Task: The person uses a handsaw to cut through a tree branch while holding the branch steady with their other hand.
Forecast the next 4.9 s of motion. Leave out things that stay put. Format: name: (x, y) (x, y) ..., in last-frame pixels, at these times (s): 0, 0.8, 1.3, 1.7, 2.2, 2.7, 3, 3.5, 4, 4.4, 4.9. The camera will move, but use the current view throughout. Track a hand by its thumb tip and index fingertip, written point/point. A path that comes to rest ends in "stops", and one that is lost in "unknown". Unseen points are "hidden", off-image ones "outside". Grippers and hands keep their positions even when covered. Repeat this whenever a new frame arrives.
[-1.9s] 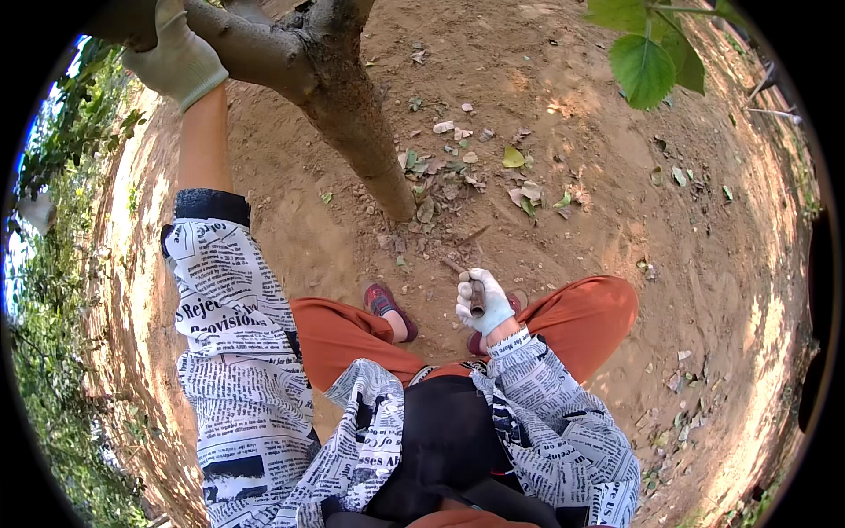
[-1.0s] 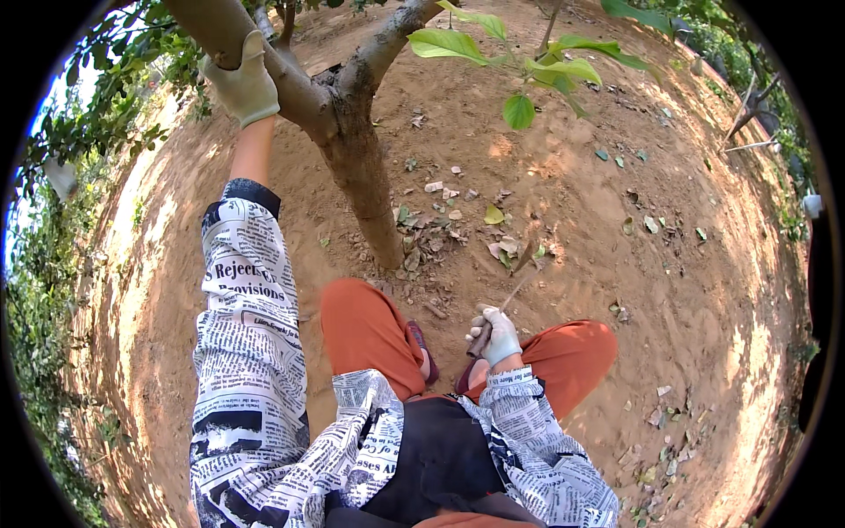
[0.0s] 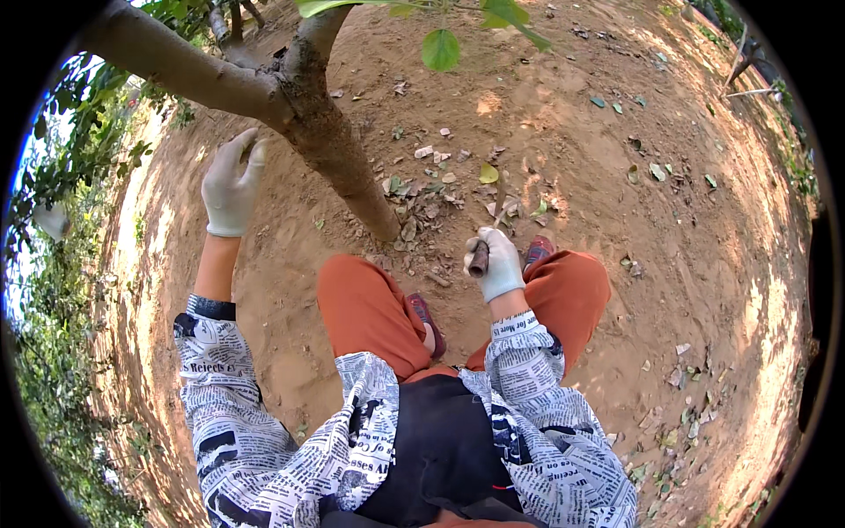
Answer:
hooked metal scraper with wooden handle: (491, 235) (407, 241) (399, 238) (396, 231) (412, 228) (415, 228) (408, 230) (405, 227) (405, 226) (410, 227) (412, 233)
left hand: (264, 146)/(253, 132) (323, 30)/outside (285, 34)/(301, 17) (288, 24)/(295, 12) (273, 26)/(269, 14) (264, 37)/(274, 20) (264, 27)/(273, 13) (272, 26)/(273, 14) (274, 23)/(275, 14) (263, 30)/(274, 17) (276, 33)/(276, 18)
right hand: (483, 229)/(482, 229) (398, 255)/(408, 248) (394, 247)/(394, 248) (391, 240)/(392, 244) (410, 233)/(403, 239) (413, 235)/(411, 239) (404, 235)/(401, 242) (399, 233)/(394, 239) (400, 232)/(397, 242) (406, 231)/(401, 243) (408, 239)/(406, 248)

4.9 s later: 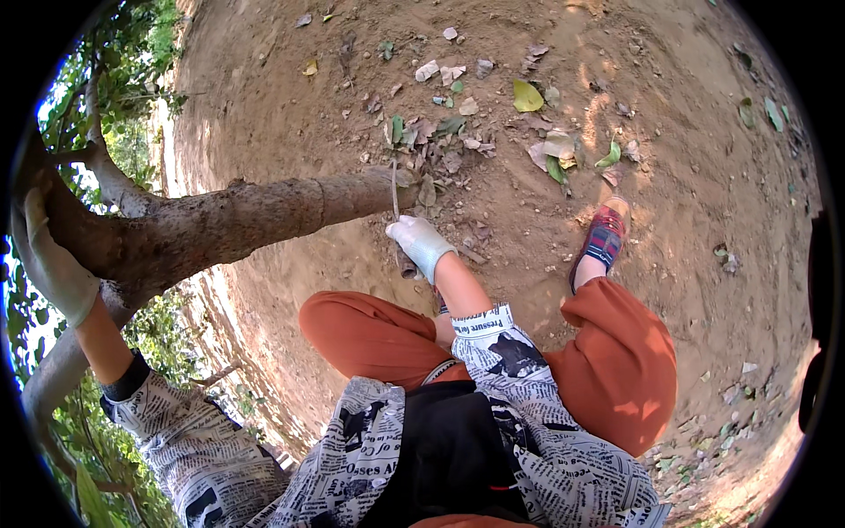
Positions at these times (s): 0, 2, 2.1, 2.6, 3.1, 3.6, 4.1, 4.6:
hooked metal scraper with wooden handle: (396, 214) (409, 216) (408, 214) (392, 220) (390, 229) (388, 236) stops
right hand: (389, 228)/(391, 236) (398, 229)/(398, 237) (396, 230)/(396, 238) (380, 243)/(385, 249) (382, 245)/(384, 252) (377, 250)/(378, 254) (383, 251)/(387, 259) (380, 256)/(383, 255)

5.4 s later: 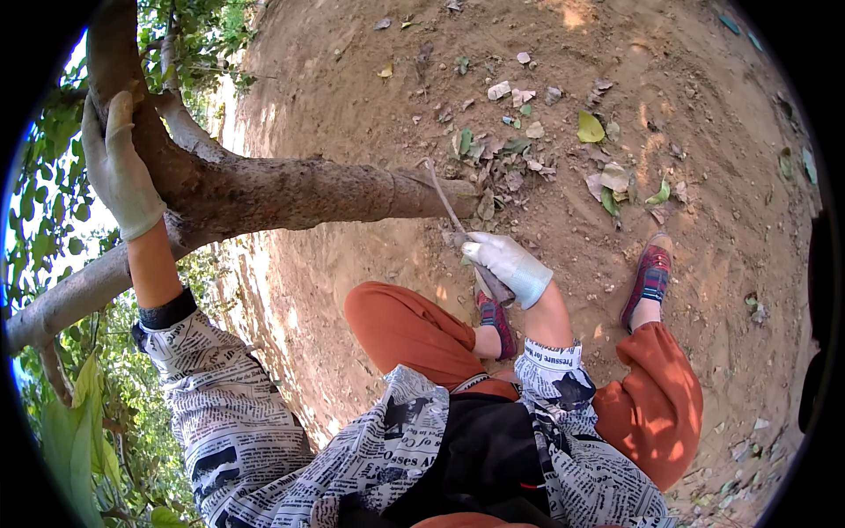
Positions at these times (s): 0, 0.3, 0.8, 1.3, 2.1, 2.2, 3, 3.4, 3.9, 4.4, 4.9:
hooked metal scraper with wooden handle: (458, 227) (510, 202) (563, 163) (487, 138) (505, 156) (506, 151) (489, 183) (469, 186) (467, 190) (471, 194) (474, 191)
left hand: (118, 103)/(116, 86) (91, 116)/(111, 96) (78, 144)/(108, 116) (67, 166)/(113, 141) (99, 146)/(129, 141) (100, 137)/(130, 134) (96, 125)/(128, 121) (73, 218)/(80, 181) (562, 162)/(569, 136) (598, 197)/(592, 169) (598, 189)/(591, 163)
right hand: (466, 246)/(456, 242) (508, 207)/(496, 206) (551, 171)/(545, 168) (483, 155)/(481, 157) (503, 169)/(503, 172) (501, 162)/(503, 165) (494, 199)/(492, 197) (464, 199)/(466, 200) (473, 201)/(471, 198) (476, 207)/(477, 199) (477, 203)/(478, 198)

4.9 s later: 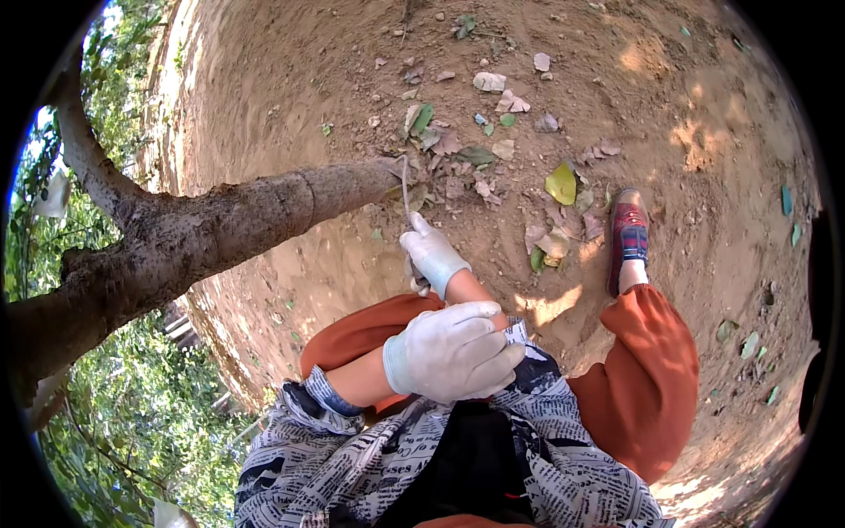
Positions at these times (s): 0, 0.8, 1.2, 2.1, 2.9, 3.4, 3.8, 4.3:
hooked metal scraper with wooden handle: (408, 214) (406, 211) (409, 210) (406, 219) (396, 215) (371, 229) (367, 242) (355, 238)
left hand: (506, 367)/(515, 348) (505, 366)/(515, 347) (503, 361)/(513, 342) (506, 361)/(512, 337) (436, 282)/(429, 239) (378, 270)/(358, 245) (368, 291)/(355, 265) (354, 281)/(343, 260)
right hand: (405, 239)/(411, 216) (405, 236)/(407, 216) (409, 236)/(412, 217) (404, 247)/(413, 225) (387, 242)/(384, 230) (365, 236)/(365, 235) (366, 202)/(364, 215) (359, 201)/(354, 211)

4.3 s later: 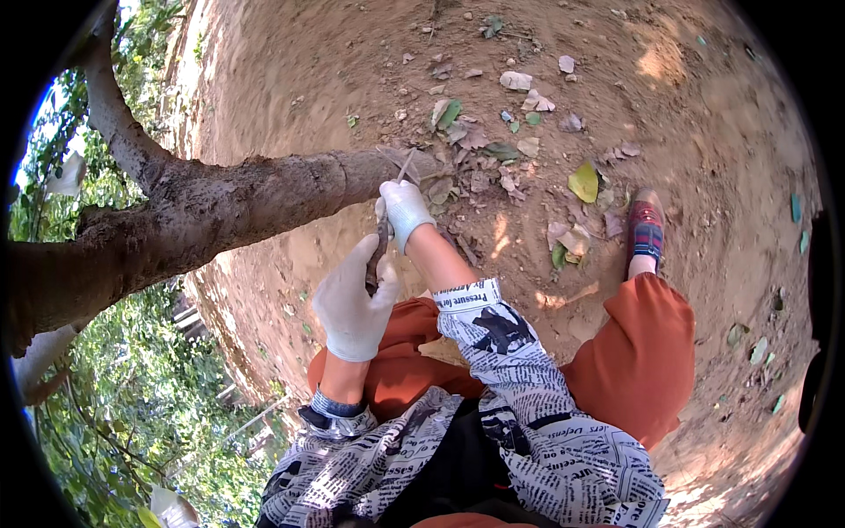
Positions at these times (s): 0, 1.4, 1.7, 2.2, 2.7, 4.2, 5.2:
hooked metal scraper with wooden handle: (384, 222) (395, 224) (392, 228) (382, 238) (374, 232) (353, 236) (333, 261)
left hand: (385, 261)/(375, 240) (399, 266)/(392, 247) (401, 268)/(396, 252) (384, 272)/(381, 259) (373, 279)/(366, 263) (328, 296)/(326, 282) (297, 320)/(292, 314)
right hand: (386, 188)/(381, 197) (388, 193)/(378, 191) (387, 196)/(377, 193) (378, 196)/(367, 194) (371, 190)/(360, 191) (357, 201)/(348, 198) (344, 218)/(340, 223)

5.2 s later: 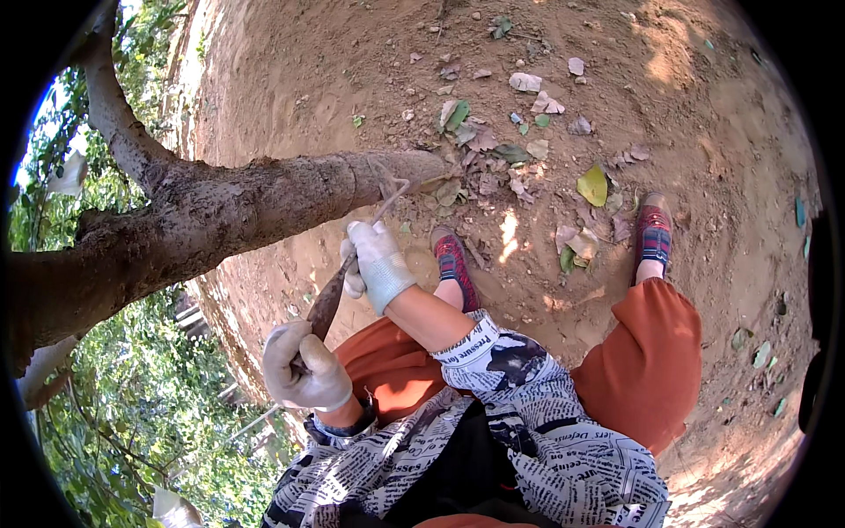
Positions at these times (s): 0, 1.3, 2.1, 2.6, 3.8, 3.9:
hooked metal scraper with wooden handle: (346, 264) (381, 243) (370, 247) (352, 262) (395, 240) (397, 236)
left hand: (310, 324)/(305, 319) (358, 296)/(350, 285) (345, 297)/(341, 287) (309, 329)/(303, 317) (385, 288)/(383, 274) (387, 283)/(385, 269)
right hand: (356, 220)/(352, 225) (387, 206)/(376, 208) (380, 210)/(371, 216) (359, 225)/(356, 233) (397, 204)/(387, 207) (400, 201)/(390, 204)

